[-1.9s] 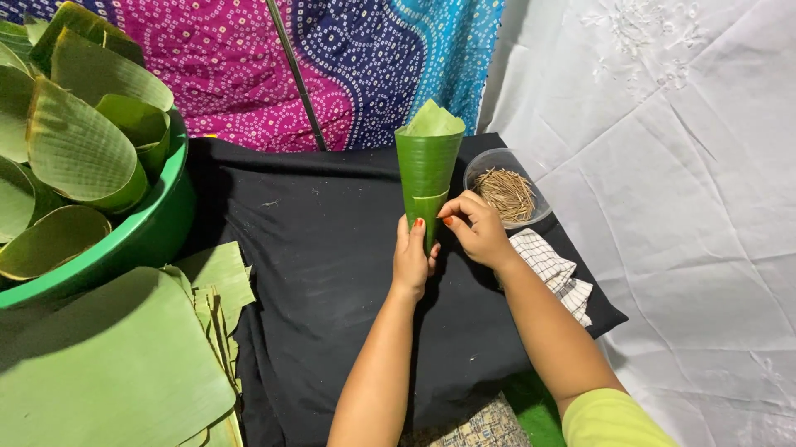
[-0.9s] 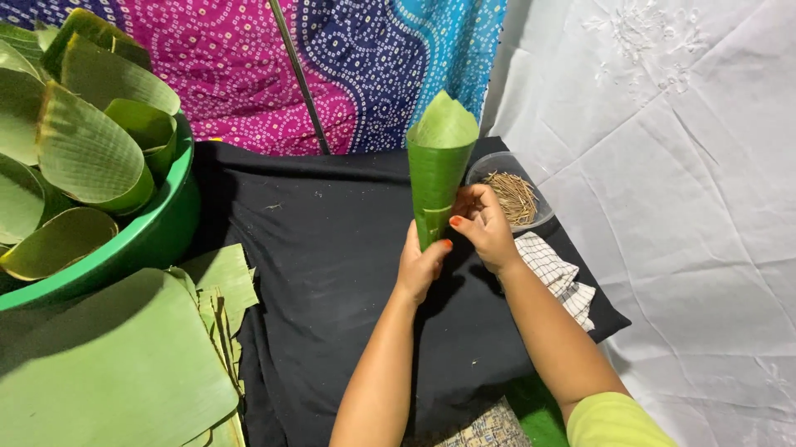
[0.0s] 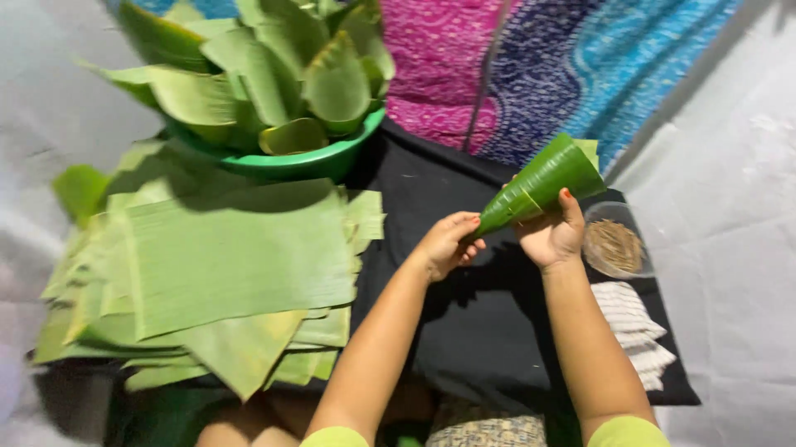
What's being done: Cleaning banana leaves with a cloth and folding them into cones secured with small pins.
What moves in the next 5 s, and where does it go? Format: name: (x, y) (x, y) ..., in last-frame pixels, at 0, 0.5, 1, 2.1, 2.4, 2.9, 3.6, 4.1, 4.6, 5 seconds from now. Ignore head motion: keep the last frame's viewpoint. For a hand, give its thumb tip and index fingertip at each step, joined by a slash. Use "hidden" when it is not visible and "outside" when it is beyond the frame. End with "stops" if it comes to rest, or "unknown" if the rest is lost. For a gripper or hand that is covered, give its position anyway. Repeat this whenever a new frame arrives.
banana leaf cone: (545, 183) (387, 137) (423, 121) (329, 124) (325, 132) (316, 147) (325, 139) stops
rectangular banana leaf sheet: (239, 258) (239, 258) (239, 258) (239, 258) (239, 258) (239, 258) (239, 258) (267, 283) (335, 290) (459, 281)
left hand: (476, 220)/(481, 216) (313, 183)/(312, 175) (262, 194)/(267, 199) (222, 173)/(226, 178) (230, 178)/(229, 178) (236, 187)/(235, 187) (196, 258)/(184, 249) (205, 339)/(165, 329) (260, 337)/(245, 317) (378, 315)/(378, 281)
right hand: (566, 185)/(541, 174) (401, 138)/(396, 131) (410, 143)/(419, 130) (318, 177)/(351, 125) (325, 165)/(356, 127) (326, 174)/(347, 150) (352, 209)/(372, 170) (366, 294)/(370, 262) (434, 312)/(427, 291) (547, 323)/(541, 299)

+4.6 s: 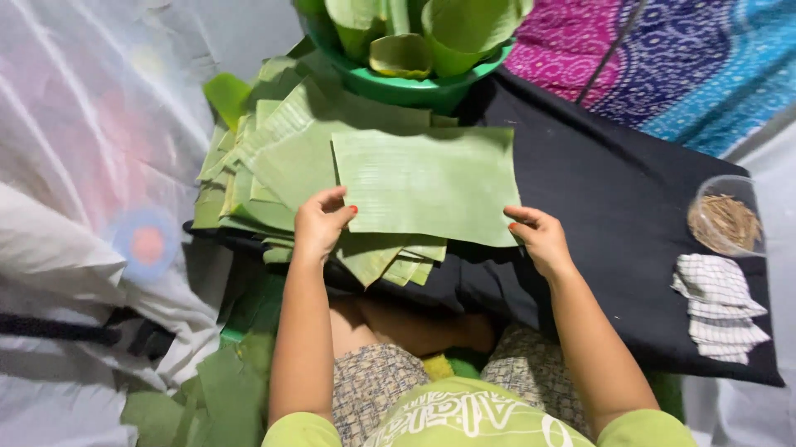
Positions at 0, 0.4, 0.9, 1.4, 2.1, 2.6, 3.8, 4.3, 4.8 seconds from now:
rectangular banana leaf sheet: (427, 185) (561, 202) (605, 203) (597, 205) stops
white checkered cloth: (719, 307) (719, 307) (719, 307) (721, 274) (538, 212) (546, 240) (531, 152) (602, 176) (527, 192)
left hand: (355, 210)/(343, 192) (458, 218)/(463, 190) (501, 218)/(505, 200) (498, 220)/(501, 197) (493, 225)/(488, 213) (487, 218)/(494, 211) (500, 231)/(499, 202) (504, 229)/(499, 202) (502, 231)/(496, 209)
right hand: (511, 228)/(508, 209) (621, 264)/(621, 242) (661, 269)/(679, 247) (717, 293)/(737, 270) (504, 232)/(506, 200) (556, 255)/(527, 243) (530, 148)/(526, 139) (589, 183)/(588, 169) (503, 216)/(506, 188)

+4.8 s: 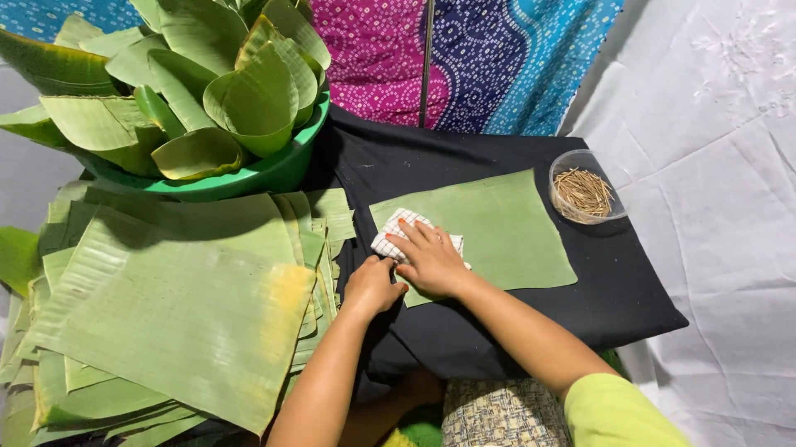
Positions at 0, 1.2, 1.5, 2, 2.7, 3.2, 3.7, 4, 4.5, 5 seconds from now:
rectangular banana leaf sheet: (475, 235) (475, 235) (475, 235) (475, 235) (475, 235) (475, 235) (468, 233) (479, 251) (468, 221) (451, 236)
white checkered cloth: (410, 238) (487, 226) (527, 226) (459, 261) (575, 251) (602, 253) (625, 274) (625, 274) (625, 274) (595, 255)
left hand: (402, 288)/(389, 263) (402, 289)/(387, 257) (401, 290)/(387, 258) (401, 290)/(386, 258) (402, 292)/(406, 276) (413, 311)/(409, 287) (396, 260)/(407, 258) (394, 259)/(389, 240) (384, 256)/(384, 246) (382, 265)/(360, 232)
right hand: (398, 269)/(391, 238) (466, 244)/(468, 219) (511, 235)/(506, 217) (436, 298)/(429, 262) (570, 266)/(558, 243) (590, 273)/(588, 246) (561, 278)/(564, 246) (556, 257)/(557, 253) (549, 198)/(556, 189) (578, 249)/(586, 237)

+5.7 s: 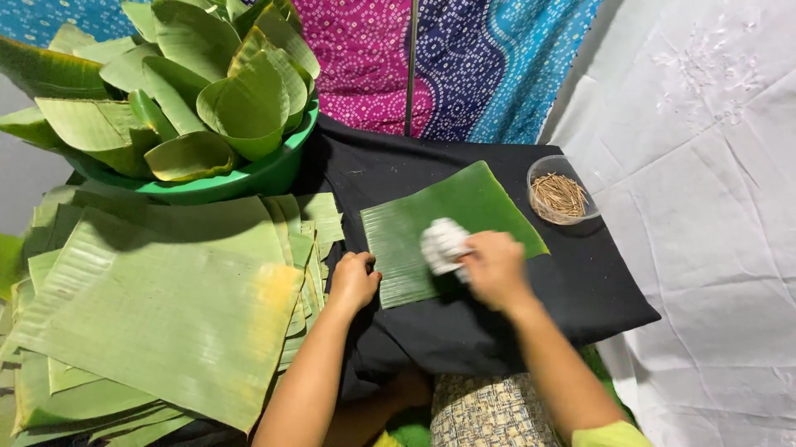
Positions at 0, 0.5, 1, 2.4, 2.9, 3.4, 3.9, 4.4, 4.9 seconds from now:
white checkered cloth: (448, 247) (402, 264) (494, 229) (410, 211) (415, 200) (455, 172) (413, 190) (453, 168) (448, 205)
right hand: (461, 256)/(465, 249) (396, 295)/(390, 270) (483, 244)/(489, 226) (432, 224)/(406, 212) (413, 221)/(400, 199) (456, 182)/(444, 168) (404, 212)/(391, 192) (454, 179)/(439, 168) (436, 226)/(428, 202)

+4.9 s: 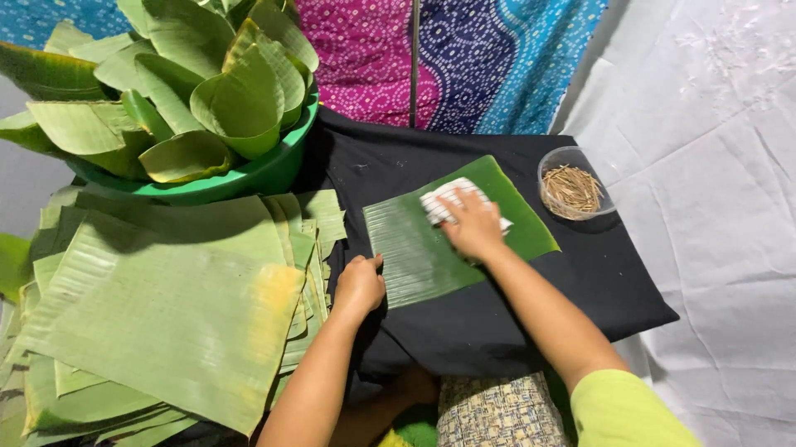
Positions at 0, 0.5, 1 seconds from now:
white checkered cloth: (456, 204) (433, 237) (483, 235)
right hand: (444, 223)/(436, 199) (433, 249)/(419, 229) (459, 250)/(464, 223)

